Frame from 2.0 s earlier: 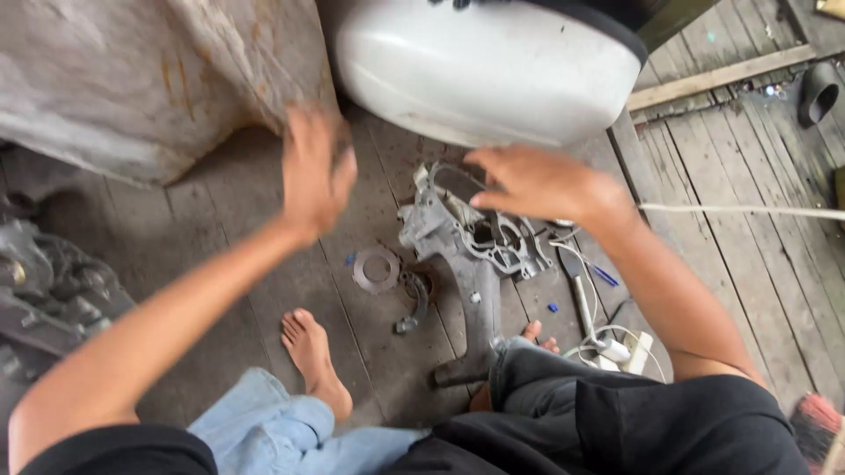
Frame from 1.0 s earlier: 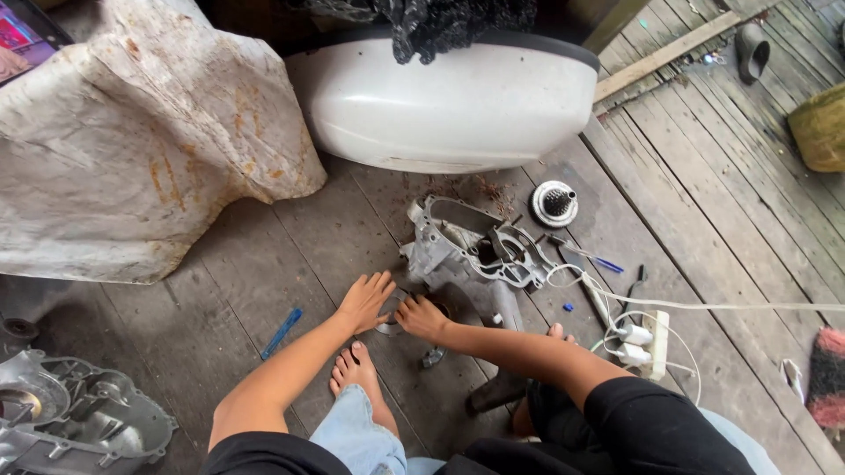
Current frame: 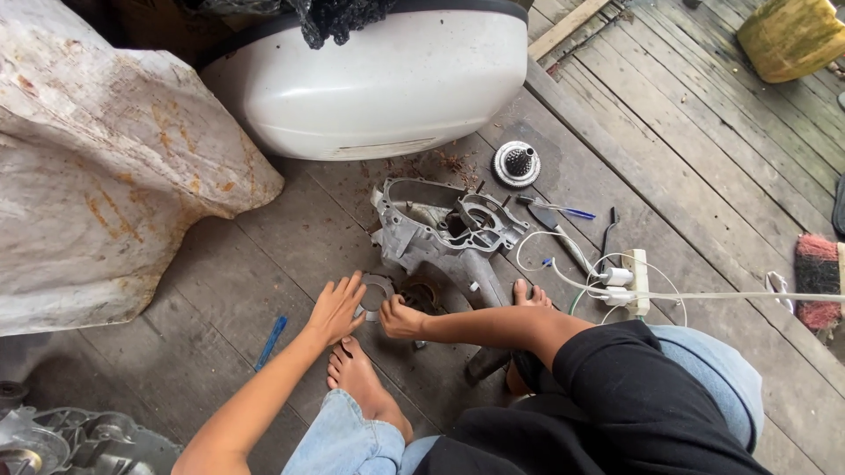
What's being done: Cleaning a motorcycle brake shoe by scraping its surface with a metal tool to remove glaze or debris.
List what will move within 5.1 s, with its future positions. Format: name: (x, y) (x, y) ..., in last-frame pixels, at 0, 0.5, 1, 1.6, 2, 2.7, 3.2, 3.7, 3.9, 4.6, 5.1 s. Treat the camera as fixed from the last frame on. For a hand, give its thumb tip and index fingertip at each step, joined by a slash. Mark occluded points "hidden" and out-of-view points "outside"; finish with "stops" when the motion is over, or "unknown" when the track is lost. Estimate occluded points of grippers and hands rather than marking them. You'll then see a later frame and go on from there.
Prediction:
curved grey brake shoe: (420, 343) (420, 343) (420, 343) (426, 319) (423, 302) (410, 291) hidden hidden (261, 471) (312, 275) (340, 287)
small metal scraping tool: hidden hidden hidden hidden hidden hidden (402, 249) (414, 277) (408, 273) (418, 259) (423, 253)
left hand: (365, 312)/(359, 288) (361, 312)/(354, 291) (365, 318)/(358, 298) (433, 341)/(437, 317) (435, 331)/(438, 309) (418, 306)/(404, 281) (312, 450)/(357, 356) (332, 378)/(311, 328) (381, 311)/(359, 269) (408, 297)/(404, 240) (419, 301)/(409, 244)
right hand: (386, 315)/(391, 310) (397, 314)/(395, 311) (399, 347)/(398, 330) (428, 299)/(405, 270) (436, 289)/(420, 270) (429, 280)/(422, 263) (419, 252)/(410, 247) (432, 276)/(418, 276) (434, 281)/(412, 268) (438, 263)/(423, 245) (463, 246)/(437, 243)

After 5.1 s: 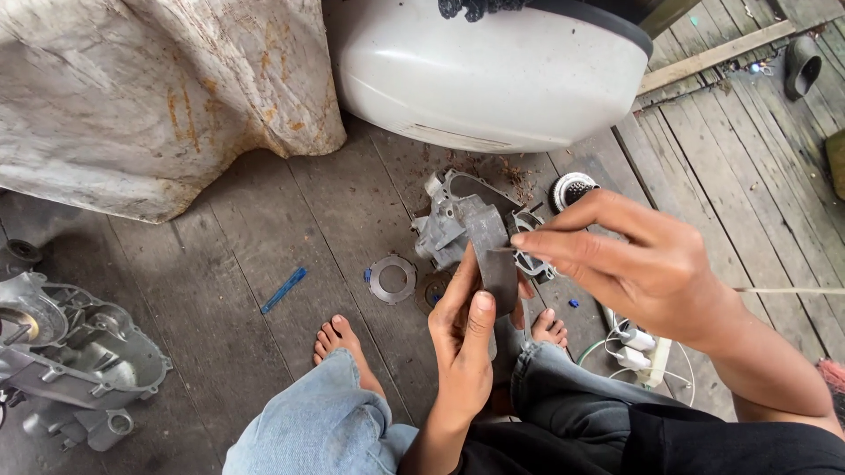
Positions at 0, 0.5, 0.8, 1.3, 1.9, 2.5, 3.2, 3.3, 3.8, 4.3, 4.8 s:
curved grey brake shoe: (496, 267) (515, 273) (512, 276) (511, 278) (511, 280) (516, 281) (509, 277) stops
small metal scraping tool: (506, 249) (534, 255) (530, 256) (527, 253) (518, 268) (525, 262) (514, 279) (520, 253) stops
left hand: (488, 297)/(484, 236) (534, 316)/(509, 250) (527, 318)/(508, 260) (529, 324)/(509, 261) (527, 325)/(517, 269) (532, 328)/(514, 267) (526, 321)/(505, 260) (526, 321)/(506, 261) (522, 318)/(503, 259) stops
right hand: (548, 254)/(528, 244) (563, 271)/(552, 261) (561, 272)/(551, 262) (563, 267)/(555, 258) (556, 271)/(549, 262) (562, 270)/(552, 257) (552, 277)/(541, 269) (555, 268)/(545, 261) stops

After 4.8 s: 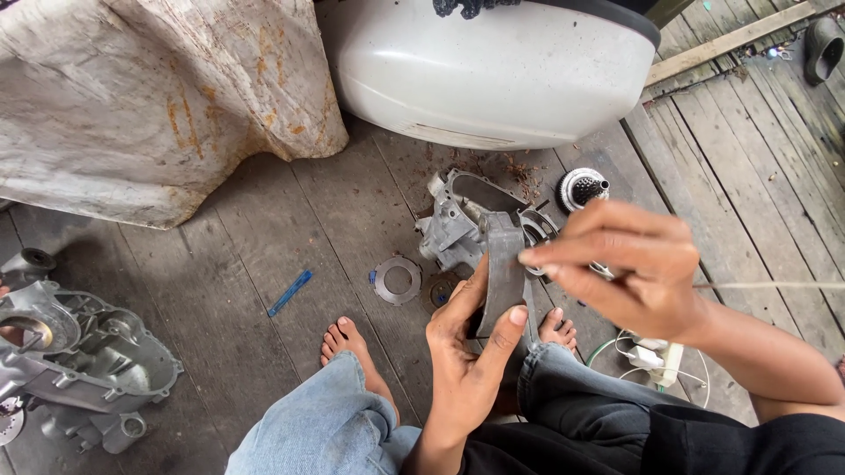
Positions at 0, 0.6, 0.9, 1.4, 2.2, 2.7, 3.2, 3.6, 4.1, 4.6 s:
small metal scraping tool: (518, 260) (525, 251) (524, 262) (519, 277) (522, 270) (530, 250) (538, 242) (537, 250) (531, 243) (530, 274)
left hand: (521, 317)/(500, 256) (527, 320)/(512, 260) (527, 320)/(519, 263) (528, 317)/(514, 258) stops
right hand: (551, 264)/(541, 256) (556, 265)/(547, 257) (557, 268)/(547, 254) (555, 274)/(543, 265) (560, 270)/(548, 263) (563, 267)/(552, 256) (569, 261)/(560, 252) (567, 258)/(561, 243) (560, 257)/(554, 248) (560, 279)/(552, 266)

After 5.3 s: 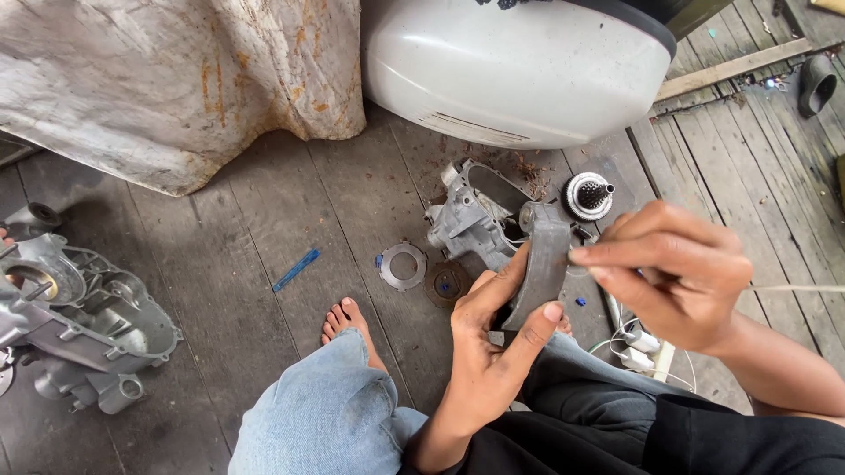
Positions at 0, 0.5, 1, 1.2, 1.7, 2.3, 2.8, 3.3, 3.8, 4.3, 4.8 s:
curved grey brake shoe: (545, 265) (541, 263) (535, 266) (535, 265) (528, 262) (515, 268) (517, 270) (514, 268) (513, 267) (508, 270) (501, 273)
small metal scraping tool: (565, 257) (557, 268) (552, 266) (554, 255) (552, 244) (535, 272) (544, 265) (540, 265) (540, 267) (541, 256) (539, 270)
left hand: (555, 313)/(538, 245) (553, 309)/(538, 246) (550, 308)/(538, 248) (547, 308)/(537, 252) (544, 308)/(526, 248) (531, 310)/(515, 254) (532, 309)/(519, 259) (528, 309)/(515, 255) (524, 305)/(512, 254) (523, 309)/(511, 255) (521, 316)/(505, 263)
right hand: (589, 269)/(584, 253) (586, 273)/(578, 259) (583, 270)/(574, 258) (584, 263)/(578, 253) (585, 256)/(581, 246) (571, 275)/(563, 263) (575, 267)/(567, 255) (570, 269)/(564, 260) (568, 271)/(560, 260) (572, 267)/(565, 254) (574, 275)/(564, 266)

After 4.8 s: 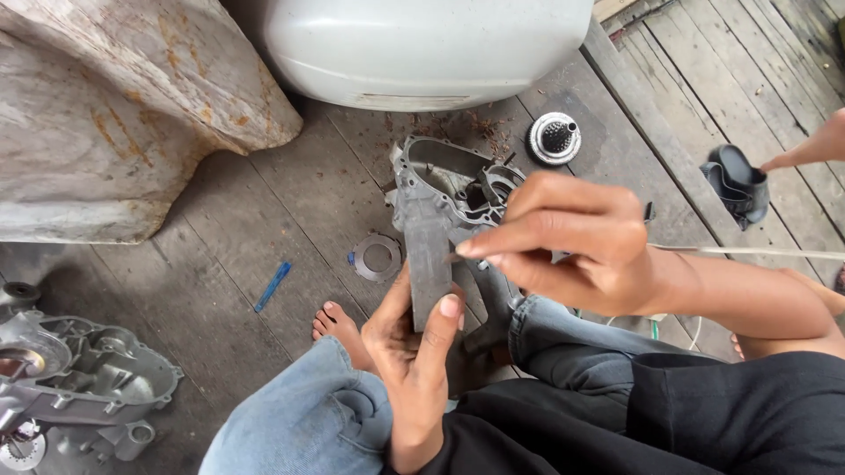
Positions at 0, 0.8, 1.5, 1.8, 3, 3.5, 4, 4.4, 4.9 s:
small metal scraping tool: (453, 253) (458, 264) (453, 276) (458, 244) (457, 255) (455, 245) (454, 245) (449, 262) (451, 265)
left hand: (452, 302)/(434, 248) (453, 316)/(436, 264) (454, 315)/(440, 263) (455, 307)/(438, 250) (449, 284)/(429, 233) stops
right hand: (493, 249)/(474, 244) (494, 265)/(478, 267) (494, 267)/(474, 271) (495, 247)/(482, 247) (490, 246)/(476, 241) (489, 240)/(475, 234) (486, 243)/(472, 236) (480, 258)/(465, 246) (484, 259)/(470, 250)

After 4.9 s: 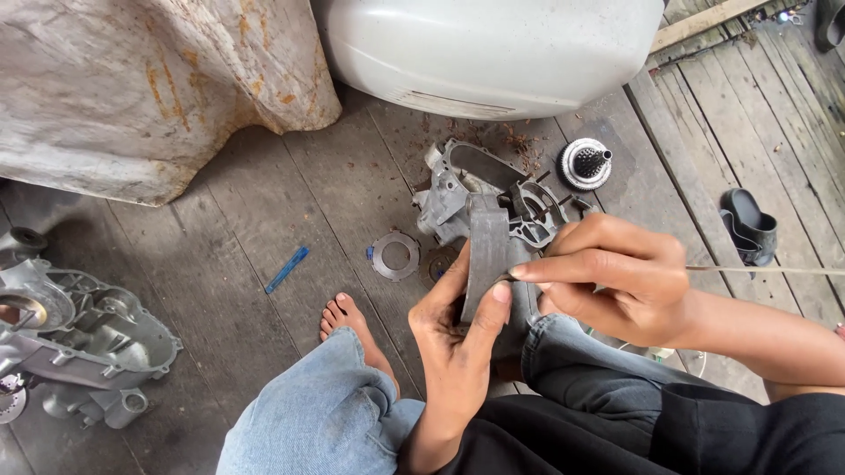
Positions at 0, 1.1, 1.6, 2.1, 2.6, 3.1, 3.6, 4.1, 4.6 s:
small metal scraping tool: (506, 276) (515, 242) (513, 244) (519, 239) (520, 240) (516, 234) (518, 235) (506, 243) (507, 239)
right hand: (539, 275)/(530, 264) (545, 252)/(536, 248) (544, 255)/(534, 251) (547, 253)/(538, 246) (550, 253)/(539, 246) (543, 248)/(532, 241) (545, 248)/(534, 236) (534, 260)/(521, 247) (533, 254)/(523, 242)

